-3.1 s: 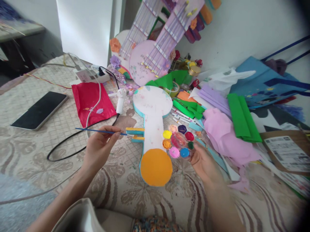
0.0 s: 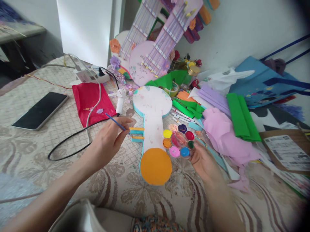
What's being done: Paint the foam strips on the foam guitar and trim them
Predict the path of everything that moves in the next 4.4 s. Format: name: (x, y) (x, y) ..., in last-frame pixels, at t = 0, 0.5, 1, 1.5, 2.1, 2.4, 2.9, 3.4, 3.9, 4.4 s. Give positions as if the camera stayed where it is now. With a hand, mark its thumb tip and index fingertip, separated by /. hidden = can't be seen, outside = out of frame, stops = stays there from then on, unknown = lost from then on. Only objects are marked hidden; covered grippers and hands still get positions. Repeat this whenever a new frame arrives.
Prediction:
blue paintbrush: (120, 126) (122, 127) (119, 126) (115, 132) (116, 136) (117, 137) (117, 137) (117, 135) (104, 135) (118, 131)
left hand: (127, 131)/(131, 126) (128, 132)/(132, 125) (128, 132)/(131, 127) (127, 134)/(127, 133) (128, 137)/(129, 136) (129, 139)/(130, 138) (127, 138)/(130, 137) (128, 136)/(130, 136) (117, 135)/(120, 135) (127, 134)/(127, 132)

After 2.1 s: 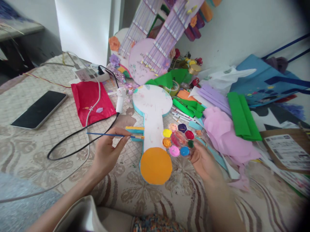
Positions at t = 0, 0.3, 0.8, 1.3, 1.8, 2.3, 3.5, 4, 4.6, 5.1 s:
blue paintbrush: (115, 135) (117, 137) (117, 137) (117, 134) (103, 134) (118, 131) (105, 131) (105, 132) (110, 134) (116, 132)
left hand: (128, 137)/(129, 135) (129, 138)/(130, 137) (127, 138)/(130, 137) (128, 136)/(130, 135) (117, 135)/(119, 134) (127, 133)/(127, 131) (119, 133)/(118, 131) (121, 132)/(120, 132) (122, 135)/(122, 134) (128, 133)/(127, 132)

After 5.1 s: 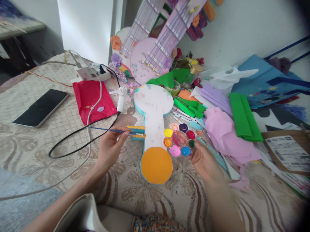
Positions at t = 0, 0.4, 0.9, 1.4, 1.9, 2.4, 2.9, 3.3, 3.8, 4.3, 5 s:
blue paintbrush: (117, 131) (117, 130) (108, 131) (108, 132) (117, 131) (120, 130) (121, 132) (113, 136) (98, 143) (90, 139) (116, 129)
left hand: (129, 132)/(129, 131) (128, 130)/(127, 129) (120, 132)/(121, 132) (121, 132)/(121, 131) (127, 132)/(126, 131) (129, 131)/(128, 130) (129, 133)/(128, 133) (123, 139)/(123, 138) (108, 147)/(109, 146) (102, 141)/(101, 139) (126, 131)/(125, 129)

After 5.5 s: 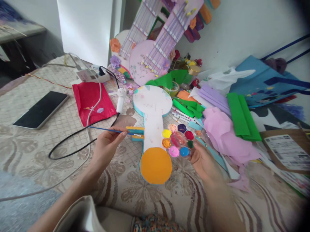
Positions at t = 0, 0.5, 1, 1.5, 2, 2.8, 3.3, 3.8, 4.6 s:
blue paintbrush: (117, 131) (112, 133) (114, 131) (117, 132) (118, 132) (101, 132) (97, 131) (103, 131) (103, 129)
round multicolor paint palette: (178, 140) (178, 140) (178, 141) (178, 140) (178, 140) (178, 140) (178, 140) (178, 141) (200, 135)
left hand: (128, 133)/(126, 131) (122, 134)/(121, 133) (124, 132)/(122, 131) (129, 132)/(127, 131) (128, 132)/(127, 131) (115, 132)/(113, 131) (113, 132)/(112, 130) stops
right hand: (193, 142)/(190, 140) (193, 142)/(191, 141) (192, 142)/(191, 141) (192, 142)/(191, 141) (193, 142)/(191, 140) (192, 142)/(190, 141) (193, 142)/(190, 140) (192, 142)/(190, 141) (215, 140)/(214, 139)

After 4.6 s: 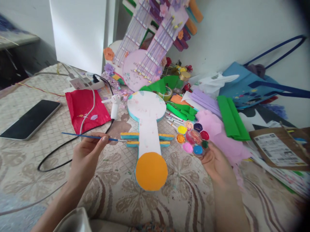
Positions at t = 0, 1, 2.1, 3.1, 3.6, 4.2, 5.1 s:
blue paintbrush: (96, 137) (88, 148) hidden (101, 148) (100, 146) (99, 146) (96, 146)
round multicolor paint palette: (193, 138) (189, 149) (190, 171) stops
left hand: (108, 137)/(106, 136) (103, 147)/(102, 146) unknown
right hand: (207, 142)/(206, 141) (204, 149)/(202, 145) (204, 173)/(201, 170) (205, 173)/(203, 171) stops

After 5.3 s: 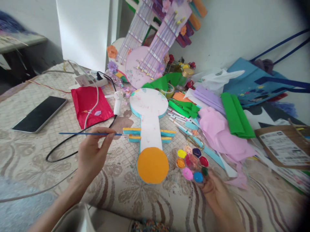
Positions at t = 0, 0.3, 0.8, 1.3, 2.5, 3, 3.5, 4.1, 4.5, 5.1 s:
blue paintbrush: (102, 135) (105, 132) (109, 131) (102, 131) (108, 133) (116, 135) (165, 141) (227, 146) (218, 148) (204, 169)
right hand: (207, 169)/(206, 169) (207, 169)/(205, 167) (207, 169)/(205, 167) (207, 169)/(204, 167) (202, 166)/(199, 164) (209, 163)/(205, 160) (180, 157)/(178, 143) (243, 139)/(235, 142) (245, 139)/(240, 143) (210, 178)/(202, 169)

